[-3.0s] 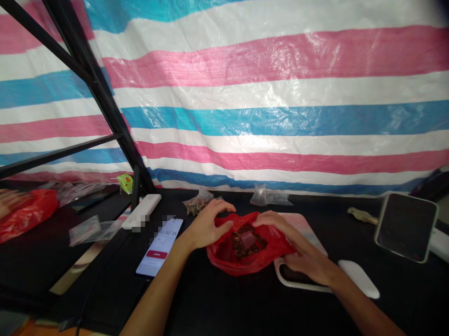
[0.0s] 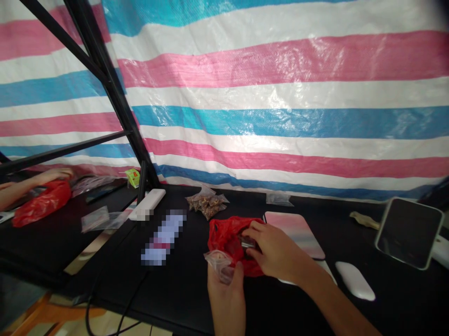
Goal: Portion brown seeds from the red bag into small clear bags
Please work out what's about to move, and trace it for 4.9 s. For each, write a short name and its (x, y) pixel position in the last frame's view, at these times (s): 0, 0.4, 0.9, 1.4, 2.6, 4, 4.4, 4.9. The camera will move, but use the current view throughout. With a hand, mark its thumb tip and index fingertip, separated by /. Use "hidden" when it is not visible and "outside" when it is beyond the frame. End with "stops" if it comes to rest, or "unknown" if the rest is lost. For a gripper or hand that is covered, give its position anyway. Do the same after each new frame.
red plastic bag of seeds: (234, 242) (231, 238) (236, 239) (235, 236) (243, 245) (243, 245) (243, 245) (235, 242)
small clear zip bag: (220, 264) (210, 252) (213, 239) (209, 234) (244, 208) (239, 219) (226, 206) (225, 216)
small clear plastic scoop cup: (248, 243) (245, 237) (242, 236) (242, 233) (260, 204) (249, 213) (246, 226) (246, 224)
left hand: (237, 258)/(226, 254) (228, 249)/(218, 245) (235, 241)/(222, 230) (228, 239)/(221, 228) (248, 215)/(252, 202) (251, 224)/(250, 210) (232, 202)/(233, 200) (231, 228)/(228, 220)
right hand: (250, 249)/(242, 241) (248, 241)/(242, 234) (246, 239)/(238, 229) (245, 239)/(238, 229) (262, 210)/(255, 197) (257, 219)/(249, 207) (252, 227)/(245, 224) (251, 231)/(243, 225)

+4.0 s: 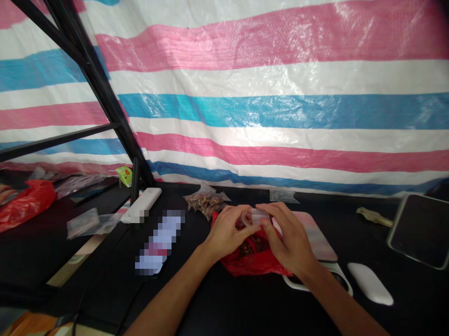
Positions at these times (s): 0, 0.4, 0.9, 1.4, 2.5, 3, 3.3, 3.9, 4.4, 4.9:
red plastic bag of seeds: (251, 252) (251, 252) (241, 245) (241, 245) (243, 250) (243, 250) (243, 250) (243, 250) (243, 250) (251, 240)
small clear zip bag: (243, 220) (229, 206) (228, 216) (226, 210) (236, 219) (237, 219) (240, 224) (225, 205) (219, 201) (242, 223)
small clear plastic scoop cup: (259, 217) (256, 230) (252, 225) (248, 228) (248, 217) (246, 217) (246, 222) (250, 231) (250, 222) (257, 227)
left hand: (258, 225)/(256, 210) (236, 202)/(236, 199) (234, 229)/(231, 221) (232, 220)/(233, 217) (247, 224)/(245, 213) (247, 225)/(248, 214) (248, 228)/(250, 217) (233, 204)/(228, 206) (229, 199)/(220, 199) (247, 228)/(244, 218)
right hand: (264, 220)/(256, 207) (260, 229)/(251, 226) (256, 231)/(247, 225) (252, 233)/(246, 224) (254, 223)/(247, 210) (251, 225)/(246, 207) (250, 228)/(241, 213) (258, 231)/(248, 230) (257, 225)/(250, 219) (268, 231)/(253, 227)

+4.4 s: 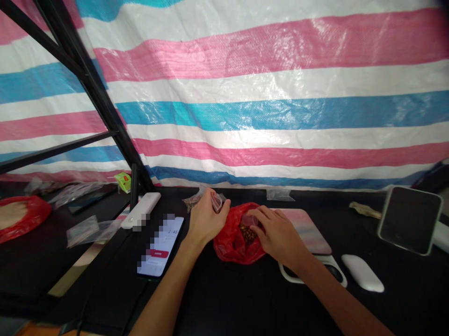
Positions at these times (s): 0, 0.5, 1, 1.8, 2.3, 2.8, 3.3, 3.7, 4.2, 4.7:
red plastic bag of seeds: (239, 235) (248, 238) (245, 229) (242, 232) (242, 230) (243, 227) (243, 229) (243, 228) (246, 230) (246, 230)
small clear zip bag: (217, 202) (240, 222) (228, 214) (227, 215) (227, 212) (227, 212) (228, 213) (226, 212) (237, 220) (237, 222)
left hand: (226, 200)/(218, 200) (245, 227)/(242, 217) (232, 226)/(231, 212) (232, 224)/(231, 212) (235, 226)/(232, 213) (241, 223)/(233, 211) (244, 224)/(236, 211) (243, 219)/(235, 209) (246, 225)/(244, 220) (253, 228)/(245, 219)
right hand: (255, 224)/(247, 218) (265, 229)/(251, 226) (269, 232)/(250, 223) (259, 226)/(249, 220) (258, 228)/(250, 221) (258, 226)/(253, 221) (258, 225)/(252, 219) (259, 222)/(255, 218) (254, 225)/(246, 210) (252, 227)/(245, 214)

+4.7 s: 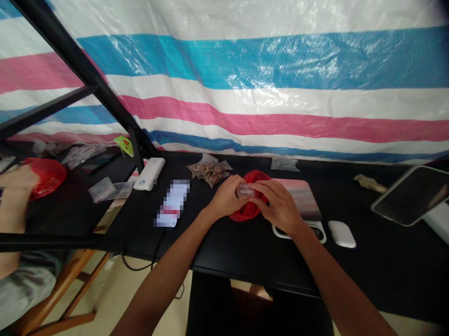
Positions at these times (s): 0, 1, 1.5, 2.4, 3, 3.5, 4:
red plastic bag of seeds: (248, 200) (240, 191) (238, 198) (241, 201) (254, 207) (247, 199) (250, 185)
small clear zip bag: (239, 190) (216, 172) (216, 178) (227, 184) (239, 200) (241, 215) (233, 183)
small clear plastic scoop cup: (247, 191) (254, 187) (253, 201) (252, 196) (259, 192) (274, 178) (261, 188)
left hand: (254, 196)/(248, 189) (229, 172)/(222, 172) (227, 183)/(224, 180) (229, 185)/(231, 185) (244, 190)/(244, 191) (241, 210)/(238, 209) (236, 189)/(234, 180)
right hand: (253, 197)/(248, 186) (260, 190)/(255, 184) (257, 201)/(252, 200) (263, 199)/(250, 194) (268, 194)/(256, 189) (280, 182)/(275, 173) (268, 190)/(259, 184)

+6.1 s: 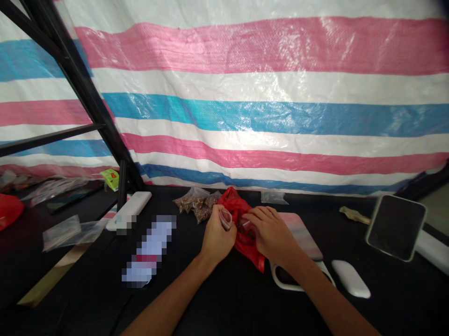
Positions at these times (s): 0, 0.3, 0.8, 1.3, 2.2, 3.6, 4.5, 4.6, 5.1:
small clear zip bag: (224, 218) (222, 217) (238, 227) (292, 226) (297, 236) (223, 212) stops
left hand: (232, 221)/(228, 216) (228, 214)/(224, 211) (241, 231)/(237, 208) (241, 227)/(243, 217) (231, 219)/(237, 218) (225, 216)/(222, 207) (230, 223)/(225, 208) (232, 223)/(225, 207) (231, 226)/(225, 210)
right hand: (256, 226)/(242, 217) (245, 227)/(238, 212) (245, 231)/(242, 218) (292, 209)/(277, 203) (298, 203)/(284, 202) (242, 227)/(237, 214) (253, 233)/(245, 225) stops

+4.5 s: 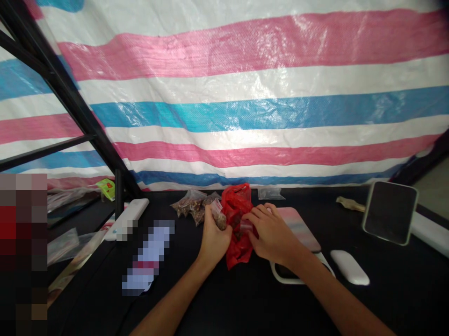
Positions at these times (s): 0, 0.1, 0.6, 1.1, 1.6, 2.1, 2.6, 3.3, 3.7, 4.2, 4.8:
small clear zip bag: (218, 216) (218, 215) (220, 216) (220, 214) (214, 213) (214, 214) (216, 213) (222, 214) (231, 221) (231, 225) (230, 219)
small clear plastic scoop cup: (246, 225) (245, 226) (244, 226) (242, 220) (243, 221) (241, 222) (242, 223) (244, 207) (238, 215) (232, 219) (243, 208)
left hand: (228, 223)/(221, 209) (229, 223)/(222, 207) (229, 226)/(222, 211) (228, 226)/(223, 210) (227, 223)/(217, 209) (227, 224)/(217, 212) (229, 223)/(218, 207) (228, 220)/(226, 214) (237, 224)/(237, 217) (238, 225)/(239, 225) (240, 220)/(234, 219)
right hand: (251, 231)/(243, 224) (251, 231)/(241, 226) (248, 232)/(241, 225) (250, 226)/(235, 218) (252, 225)/(238, 219) (252, 229)/(238, 221) (250, 230)/(240, 223) (251, 213)/(243, 204) (245, 218)/(233, 208) (238, 225)/(231, 215) (246, 215)/(243, 201)

